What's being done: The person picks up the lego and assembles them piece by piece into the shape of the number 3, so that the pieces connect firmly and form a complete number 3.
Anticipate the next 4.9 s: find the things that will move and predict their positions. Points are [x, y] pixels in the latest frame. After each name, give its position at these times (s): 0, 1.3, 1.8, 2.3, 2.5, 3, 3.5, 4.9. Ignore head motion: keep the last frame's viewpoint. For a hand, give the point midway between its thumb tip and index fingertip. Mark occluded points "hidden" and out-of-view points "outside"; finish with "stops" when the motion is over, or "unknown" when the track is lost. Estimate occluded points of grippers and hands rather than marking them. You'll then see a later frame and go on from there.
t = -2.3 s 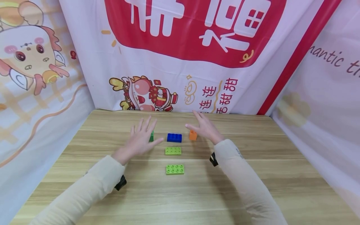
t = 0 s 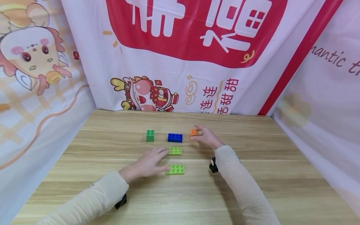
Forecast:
orange square brick: [194, 134] [194, 135] [194, 135] [194, 135] [194, 134] [192, 134] [190, 136] [182, 155]
left hand: [168, 158] [169, 169] stops
right hand: [190, 131] [191, 132] [192, 132] [192, 132] [192, 132] [190, 131] [188, 134] [180, 152]

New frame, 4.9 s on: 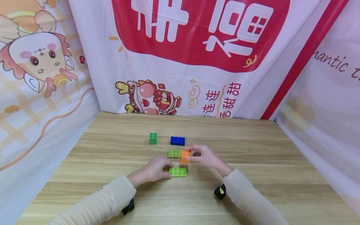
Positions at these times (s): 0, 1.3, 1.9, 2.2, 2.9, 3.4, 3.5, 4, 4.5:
orange square brick: [185, 157] [183, 164] [182, 164] stops
right hand: [183, 154] [181, 160] [179, 160] [179, 161] stops

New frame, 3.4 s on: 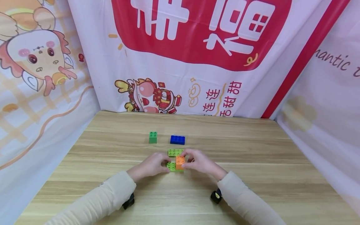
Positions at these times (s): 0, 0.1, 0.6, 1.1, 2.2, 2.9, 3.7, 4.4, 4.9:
right hand: [177, 161] [177, 162] [178, 162] [178, 162] [179, 151] [183, 141] [182, 137] stops

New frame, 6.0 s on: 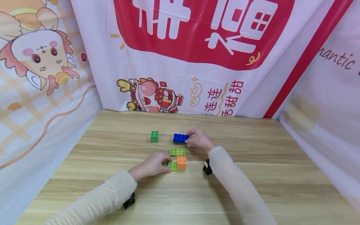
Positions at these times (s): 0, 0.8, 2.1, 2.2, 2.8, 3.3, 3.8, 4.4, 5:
blue flat brick: [181, 138] [184, 138] [179, 154] [179, 155] stops
left hand: [170, 165] [170, 165] [169, 166] [169, 166] [169, 166] [165, 167] stops
right hand: [183, 138] [187, 138] [182, 154] [182, 155] [182, 156] stops

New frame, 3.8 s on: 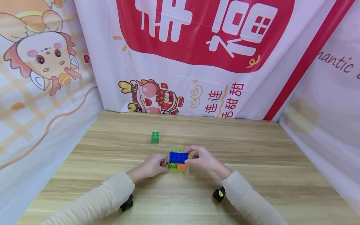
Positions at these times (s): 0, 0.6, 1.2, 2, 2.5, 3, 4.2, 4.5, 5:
left hand: [164, 168] [164, 168] [164, 168] [164, 168] [164, 168] [164, 169] [156, 146] [153, 138] [151, 133]

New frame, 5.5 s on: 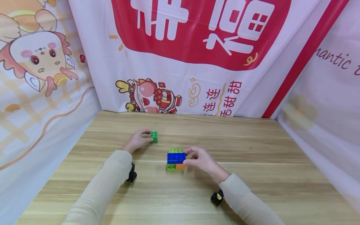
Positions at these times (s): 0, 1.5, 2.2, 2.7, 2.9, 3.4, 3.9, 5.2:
green square brick: [154, 137] [164, 139] [178, 146] [181, 150] [181, 151] stops
left hand: [149, 134] [160, 137] [173, 144] [177, 148] [177, 149] [178, 151] [179, 151] [180, 154]

